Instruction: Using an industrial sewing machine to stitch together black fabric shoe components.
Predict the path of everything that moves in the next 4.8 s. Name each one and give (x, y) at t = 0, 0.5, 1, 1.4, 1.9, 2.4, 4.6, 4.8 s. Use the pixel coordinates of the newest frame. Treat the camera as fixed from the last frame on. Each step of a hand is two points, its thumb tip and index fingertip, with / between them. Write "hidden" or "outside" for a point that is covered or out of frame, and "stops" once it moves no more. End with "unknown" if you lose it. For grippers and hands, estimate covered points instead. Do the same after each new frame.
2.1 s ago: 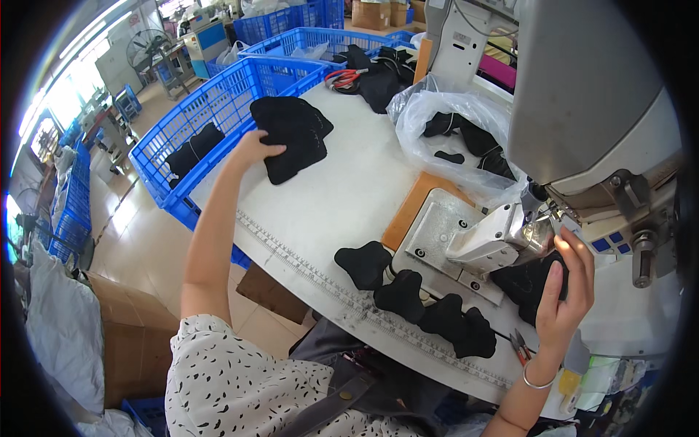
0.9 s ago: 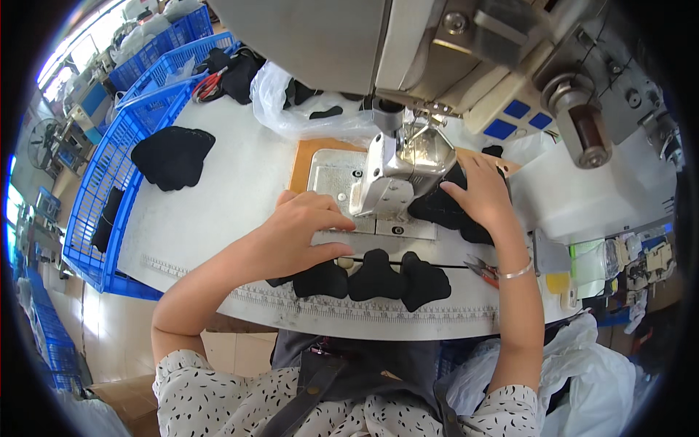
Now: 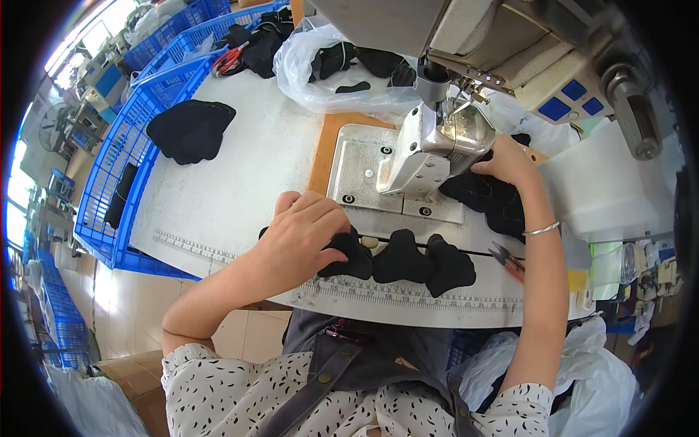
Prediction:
black mesh shoe tongue panel: (505, 197) (504, 151) (458, 195) (441, 204) (439, 214) (434, 217) (438, 145) (471, 121)
small black lobed patch: (349, 257) (363, 249) (430, 271) (410, 274) (426, 271) (427, 278) (407, 148) (415, 144)
left hand: (339, 260)/(343, 232) (376, 243)/(379, 226) (442, 250)/(436, 231) (426, 201)/(431, 155) (429, 229)/(423, 257) (438, 262)/(426, 260) (412, 116)/(415, 124) (434, 108)/(432, 109)
right hand: (475, 169)/(487, 144) (502, 144)/(518, 124) (483, 257)/(507, 227) (438, 282)/(456, 278) (450, 288)/(470, 287) (446, 295)/(468, 287) (458, 173)/(449, 194) (472, 165)/(464, 180)

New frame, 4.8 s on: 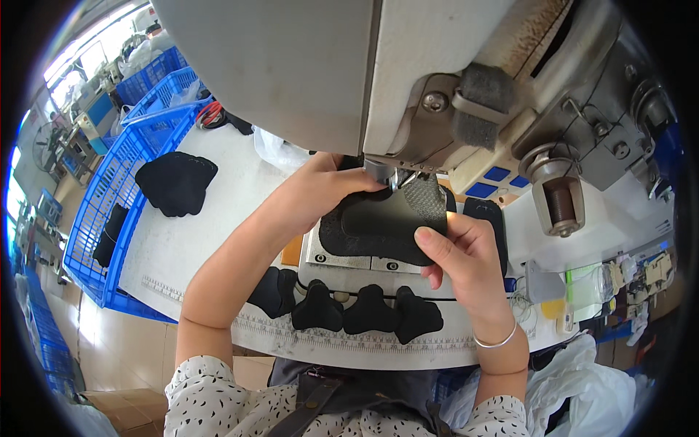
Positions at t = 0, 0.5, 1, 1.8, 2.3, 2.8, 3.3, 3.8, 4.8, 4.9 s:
black mesh shoe tongue panel: (384, 224) (381, 223) (377, 223) (384, 222) (389, 217) (389, 215) (381, 212) (384, 204) (366, 204) (365, 204)
small black lobed patch: (371, 213) (368, 214) (367, 214) (366, 203) (372, 195) (381, 207) (373, 199) (374, 188) (357, 181) (358, 178)
left hand: (386, 180)/(388, 177) (376, 182)/(384, 182) (372, 177)/(383, 171) (374, 214)/(374, 206) (375, 204)/(378, 197) (370, 190)/(376, 186) (369, 176)/(381, 166) (365, 164)/(372, 156) (357, 189)/(356, 189) (352, 185)/(351, 191)
right hand: (422, 229)/(417, 242) (413, 236)/(408, 246) (411, 235)/(407, 247) (423, 242)/(417, 221) (422, 238)/(415, 217) (422, 241)/(416, 217) (408, 243)/(404, 214) (413, 235)/(414, 208) (416, 232)/(409, 210) (414, 235)/(406, 210)

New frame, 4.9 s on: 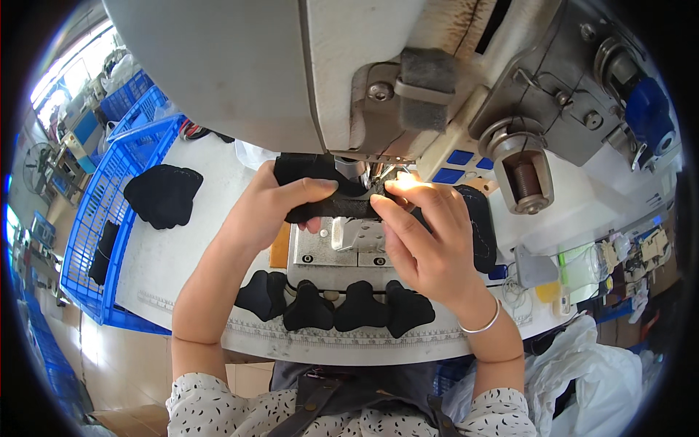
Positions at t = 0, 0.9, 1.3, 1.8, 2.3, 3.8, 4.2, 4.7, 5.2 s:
black mesh shoe tongue panel: (344, 201) (340, 198) (321, 204) (332, 223) (337, 219) (319, 174) (308, 193) (311, 194) (321, 221)
small black lobed patch: (335, 176) (334, 178) (332, 193) (346, 212) (345, 211) (331, 168) (327, 181) (319, 174) (329, 188)
left hand: (329, 183)/(330, 190) (330, 185)/(338, 183) (330, 221)/(342, 192) (375, 235)/(375, 232) (365, 244)/(365, 251) (347, 179)/(355, 200) (360, 192)/(358, 224) (264, 129)/(297, 136) (313, 201)/(326, 187)
right hand: (396, 228)/(384, 204) (405, 223)/(396, 197) (406, 231)/(398, 203) (404, 237)/(395, 224) (403, 252)/(395, 247) (396, 220)/(393, 202) (402, 219)/(395, 200) (399, 215)/(388, 195) (401, 228)/(387, 206)

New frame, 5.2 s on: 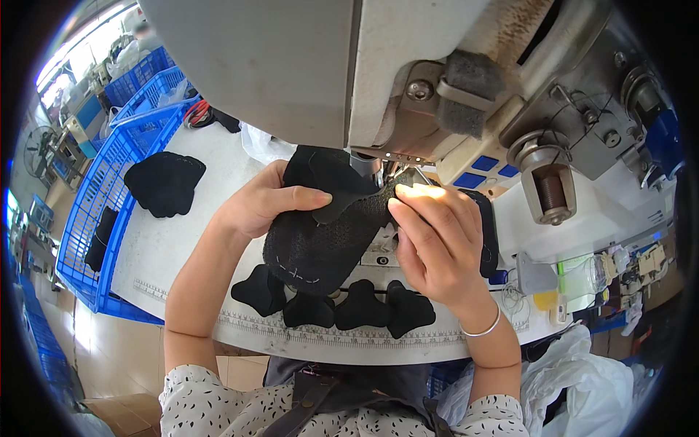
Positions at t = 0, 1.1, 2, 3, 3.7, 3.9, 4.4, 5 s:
black mesh shoe tongue panel: (330, 219) (378, 228) (386, 221) (375, 207) (378, 203) (376, 204) (375, 203) (365, 207)
small black lobed patch: (340, 186) (350, 210) (355, 200) (356, 182) (337, 169) (341, 174) (344, 179) (340, 181)
left hand: (323, 197)/(336, 184) (366, 229)/(371, 209) (373, 207)/(372, 209) (347, 161)/(357, 173) (351, 177)/(358, 192) (341, 181)/(345, 194) (349, 201)/(349, 220) (333, 194)/(344, 195)
right hand: (410, 230)/(399, 207) (433, 231)/(425, 208) (433, 213)/(424, 195) (419, 229)/(409, 201) (443, 192)/(433, 180) (450, 197)/(449, 180) (423, 223)/(418, 203) (419, 227)/(413, 207)

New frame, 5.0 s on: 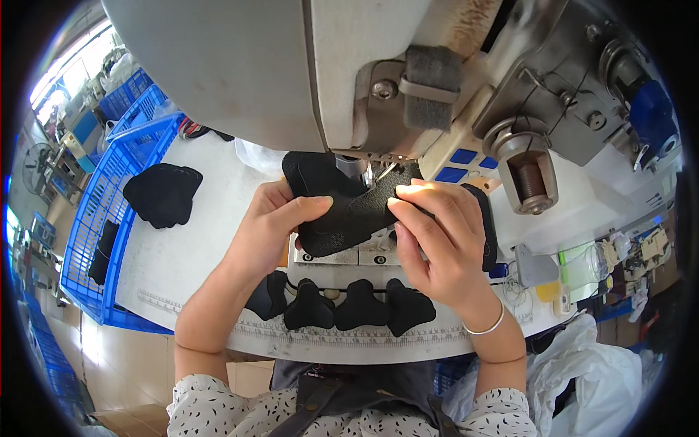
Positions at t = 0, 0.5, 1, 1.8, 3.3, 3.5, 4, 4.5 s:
black mesh shoe tongue panel: (352, 208) (353, 208) (356, 210) (362, 203) (160, 199) (167, 204) stops
small black lobed patch: (330, 184) (338, 202) (345, 205) (351, 201) hidden hidden hidden hidden
black mesh shoe tongue panel: (488, 225) (488, 225) (488, 225) (488, 225) (488, 225) (488, 225) (437, 201) (436, 262)
small black lobed patch: (266, 298) (266, 298) (266, 298) (266, 298) (266, 298) (266, 298) (262, 294) (243, 317)
left hand: (324, 197)/(335, 197) (341, 220)/(348, 215) (354, 217)/(355, 223) (349, 202)/(347, 225) (151, 209)/(130, 207) (226, 239)/(223, 225) (261, 292)/(262, 266) (286, 305)/(278, 291)
right hand: (410, 224)/(403, 205) (415, 225)/(407, 204) (416, 221)/(410, 199) (412, 223)/(405, 193) (435, 224)/(445, 207) (428, 224)/(442, 187) (437, 192)/(452, 180) (470, 275)/(480, 261)

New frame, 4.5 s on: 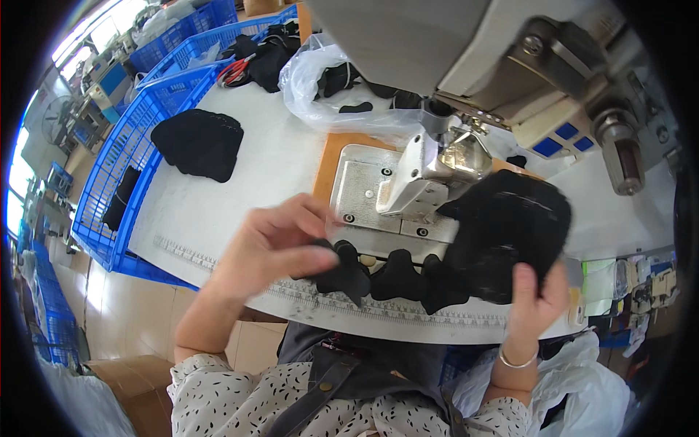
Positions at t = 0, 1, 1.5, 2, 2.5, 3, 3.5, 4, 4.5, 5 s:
black mesh shoe tongue panel: (508, 235) (419, 224) (418, 228) (414, 230) (405, 238) (404, 245) (403, 247) (412, 229) (500, 152) (517, 124)
small black lobed patch: (328, 268) (415, 281) (416, 282) (411, 282) (406, 269) (403, 273) (401, 278) (407, 262) (427, 154) (432, 153)
left hand: (328, 265)/(321, 248) (407, 260)/(407, 257) (407, 265)/(411, 263) (404, 261)/(406, 264) (408, 230)/(412, 235) (405, 235)/(411, 230) (402, 240)/(411, 236) (402, 228)/(415, 220) (403, 143)/(410, 149) (423, 131)/(429, 136)
right hand: (516, 260)/(527, 247) (443, 290)/(452, 290) (438, 296)/(450, 297) (434, 296)/(445, 297) (438, 287)/(450, 285) (436, 289)/(451, 291) (430, 295)/(450, 292) (437, 278)/(466, 226) (450, 192)/(448, 226) (459, 195)/(461, 217)

